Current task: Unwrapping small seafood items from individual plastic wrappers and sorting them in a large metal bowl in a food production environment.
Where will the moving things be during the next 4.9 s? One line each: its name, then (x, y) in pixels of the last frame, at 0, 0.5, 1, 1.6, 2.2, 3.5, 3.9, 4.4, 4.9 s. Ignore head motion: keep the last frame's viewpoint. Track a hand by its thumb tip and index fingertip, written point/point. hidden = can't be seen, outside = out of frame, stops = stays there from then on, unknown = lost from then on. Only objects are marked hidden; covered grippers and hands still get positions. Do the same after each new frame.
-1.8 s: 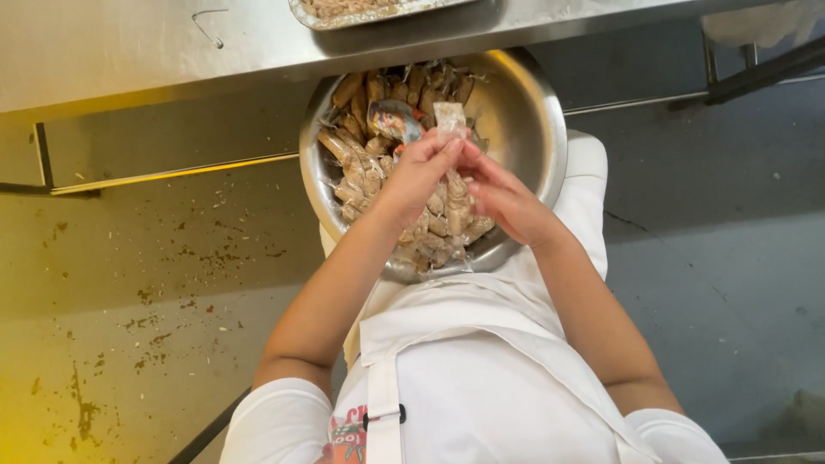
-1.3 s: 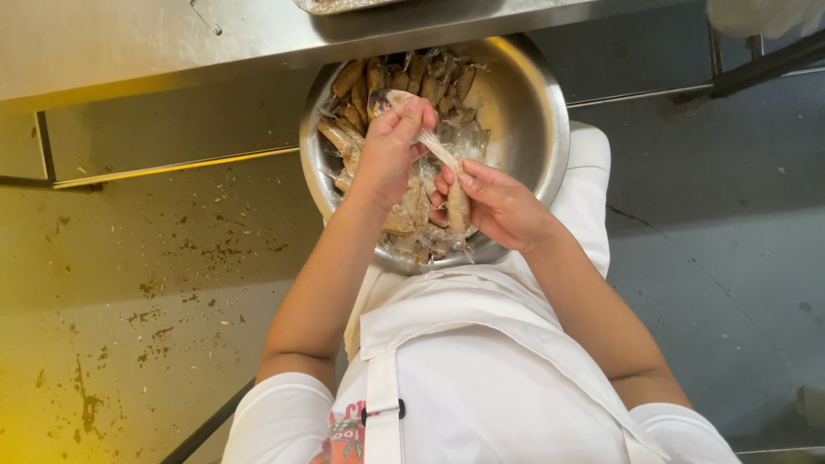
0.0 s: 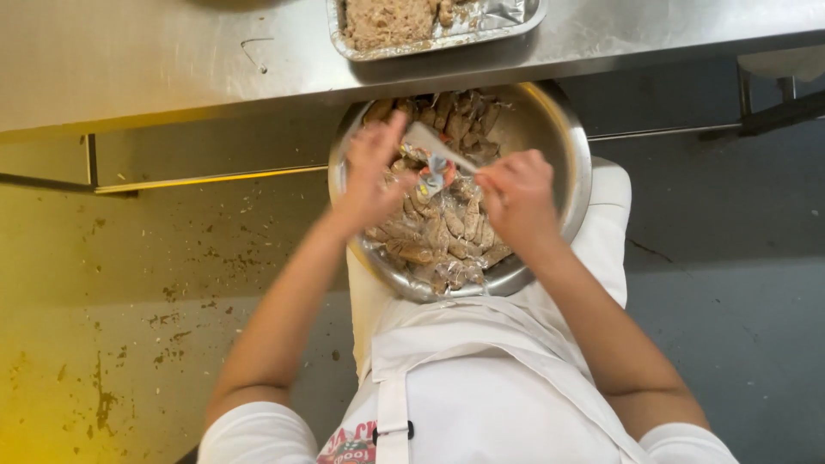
floral cloth: (432, 170) (432, 170) (432, 170) (432, 170) (432, 170) (435, 160) (456, 180) (423, 192) (449, 174)
open safety pin: (254, 54) (254, 54) (343, 113) (459, 191) (268, 38) stops
plastic-wrapped tan food roll: (487, 184) (441, 198) (469, 182) (454, 172) (465, 193) (477, 222) (471, 178) (462, 198) hidden
left hand: (408, 153)/(410, 124) (446, 157)/(451, 160) (267, 77)/(254, 44) (428, 159)/(440, 150) (437, 173)/(440, 170) (435, 157)/(438, 151) (467, 164)/(471, 164) (413, 161)/(418, 161) (364, 63)/(344, 41)
right hand: (481, 177)/(483, 183) (455, 176)/(459, 167) (495, 168)/(495, 171) (474, 161)/(472, 161) (483, 188)/(481, 187) (477, 191)/(467, 195) (474, 171)/(467, 171) (456, 196)/(452, 202) (477, 187)/(474, 187)

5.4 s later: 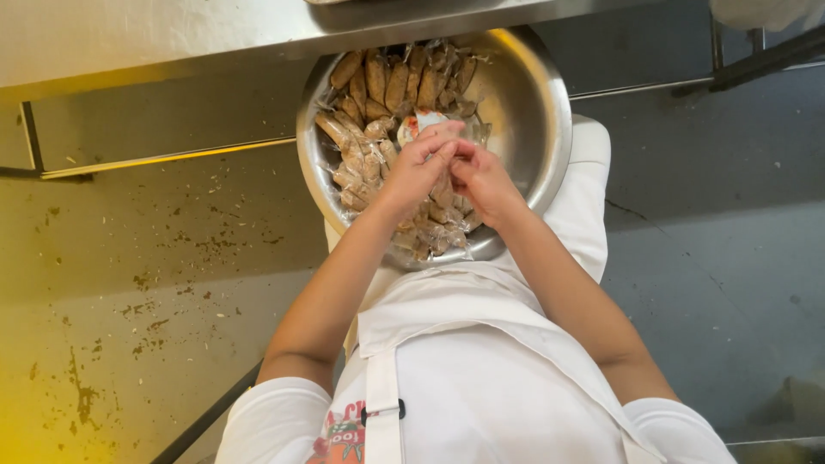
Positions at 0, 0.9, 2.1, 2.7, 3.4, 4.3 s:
plastic-wrapped tan food roll: (456, 183) (440, 180) (429, 180) (446, 192) (448, 186) (447, 197)
left hand: (455, 147)/(466, 151) (438, 191)/(440, 177) (423, 145)/(433, 155) (441, 191)/(440, 190) (445, 188)/(442, 184) (443, 196)/(445, 192)
right hand: (447, 162)/(442, 155) (443, 184)/(439, 197) (439, 156)/(439, 155) (447, 188)/(447, 182) (453, 181)/(458, 171) (449, 192)/(460, 182)

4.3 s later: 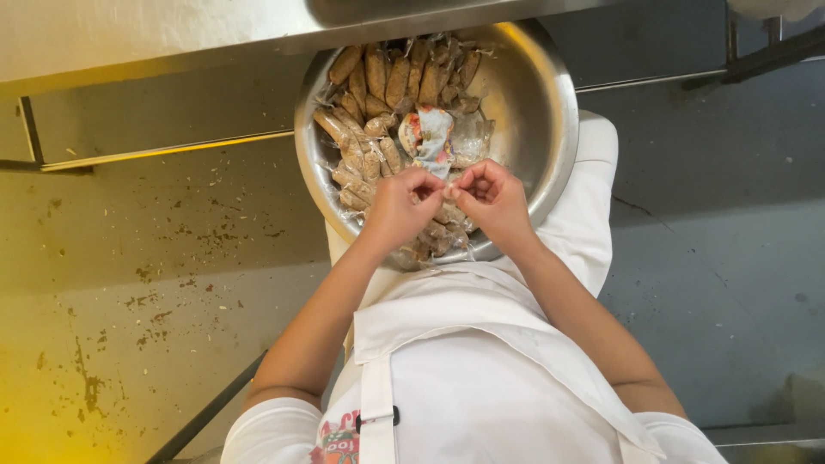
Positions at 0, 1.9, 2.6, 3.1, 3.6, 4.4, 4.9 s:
plastic-wrapped tan food roll: hidden hidden (472, 194) (454, 203) (460, 170) (526, 138) (483, 142)
right hand: (451, 192)/(462, 181) (450, 169)/(442, 157) (471, 150)/(455, 155) (460, 170)/(452, 179) (464, 171)/(458, 183) (524, 138)/(509, 150) (487, 136)/(482, 143)

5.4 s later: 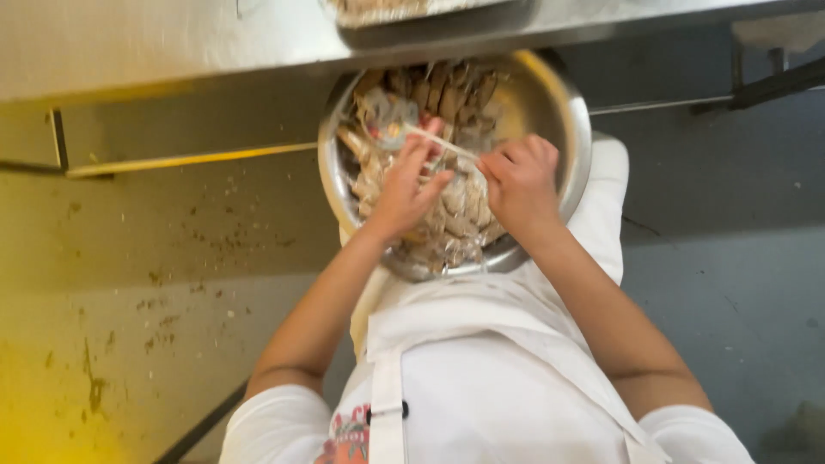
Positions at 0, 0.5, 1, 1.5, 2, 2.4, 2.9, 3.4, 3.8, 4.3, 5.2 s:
floral cloth: (388, 116) (388, 116) (388, 116) (388, 116) (388, 116) (465, 181) (439, 200) (409, 154) stops
plastic-wrapped tan food roll: (486, 169) (444, 210) (459, 209) (455, 218) (464, 227) (484, 193) (486, 161) hidden hidden hidden hidden
plastic-wrapped tan food roll: hidden hidden hidden hidden hidden hidden hidden hidden hidden (456, 163) (456, 184)
left hand: (443, 169)/(439, 139) (434, 167)/(443, 186) (457, 205)/(456, 197) (448, 214)/(449, 206) (449, 182)/(451, 178) (468, 189)/(466, 160) (429, 147)/(424, 118) (393, 120)/(383, 85) (431, 210)/(435, 192) (462, 227)/(465, 219) (460, 158)/(479, 170)
right hand: (480, 165)/(488, 176) (458, 165)/(453, 174) (463, 198)/(464, 194) (455, 208)/(459, 194) (461, 203)/(456, 209) (474, 184)/(465, 189) (480, 163)/(466, 167) (495, 182)/(502, 181) (466, 122)/(485, 120) (458, 168)/(460, 160) (457, 177)/(443, 166)

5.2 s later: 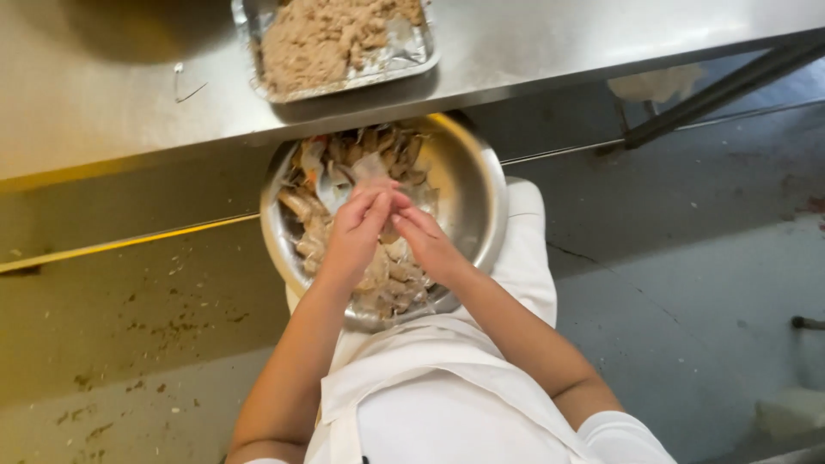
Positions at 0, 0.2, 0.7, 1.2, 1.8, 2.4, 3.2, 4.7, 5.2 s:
open safety pin: (183, 85) (183, 85) (183, 85) (183, 85) (178, 76) (174, 67) (180, 86) stops
plastic-wrapped tan food roll: (388, 222) (390, 227) (384, 238) (407, 248) (400, 218) (413, 227) (427, 224) (414, 238) (401, 263)
left hand: (386, 197)/(405, 206) (388, 205)/(408, 216) (335, 187)/(350, 207) (211, 129)/(193, 108) (389, 199)/(391, 205) (187, 77)/(186, 63) (407, 215)/(401, 216) (405, 239)/(402, 230) (396, 255)/(392, 252)
right hand: (389, 216)/(376, 208) (392, 224)/(374, 220) (390, 236)/(388, 255) (408, 241)/(401, 244) (417, 190)/(411, 193) (413, 214)/(409, 229) (436, 217)/(436, 227) (413, 230)/(412, 222) (403, 254)/(404, 242)

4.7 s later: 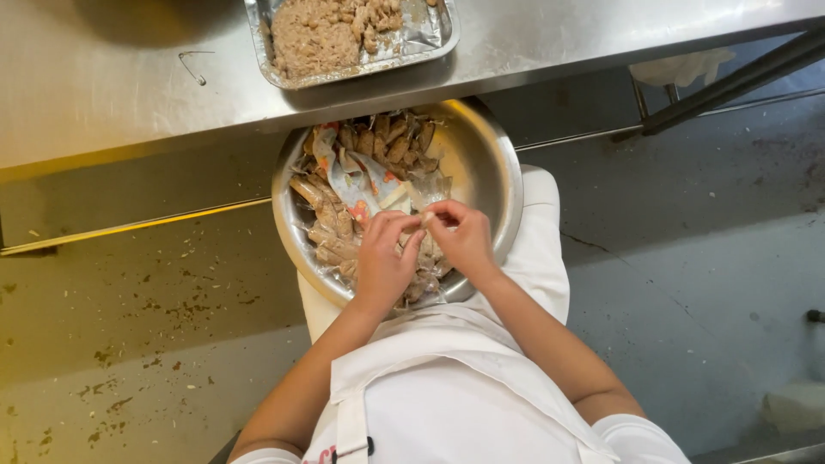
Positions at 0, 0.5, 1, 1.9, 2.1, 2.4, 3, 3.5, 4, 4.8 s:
floral cloth: (362, 178) (362, 178) (362, 178) (402, 178) (406, 149) (410, 164) stops
plastic-wrapped tan food roll: (427, 228) (413, 253) (412, 246) (410, 219) (432, 182) (326, 113) hidden hidden hidden hidden
plastic-wrapped tan food roll: hidden hidden hidden hidden hidden (390, 209) (415, 253) (421, 258) (421, 225) (406, 235)
left hand: (418, 229)/(415, 220) (408, 245)/(404, 241) (409, 241)/(407, 240) (383, 169)/(389, 171) (403, 164)/(378, 125) (330, 165)/(329, 141) (412, 200)/(423, 205) (367, 186)/(370, 176) (416, 230)/(412, 224) (393, 217)/(410, 226)
right hand: (426, 220)/(425, 211) (415, 243)/(416, 232) (420, 242)/(410, 243) (416, 210)/(410, 218) (442, 169)/(428, 167) (394, 233)/(398, 225) (411, 238)/(400, 216) (417, 232)/(408, 241) (423, 229)/(425, 234) (395, 203)/(400, 209)

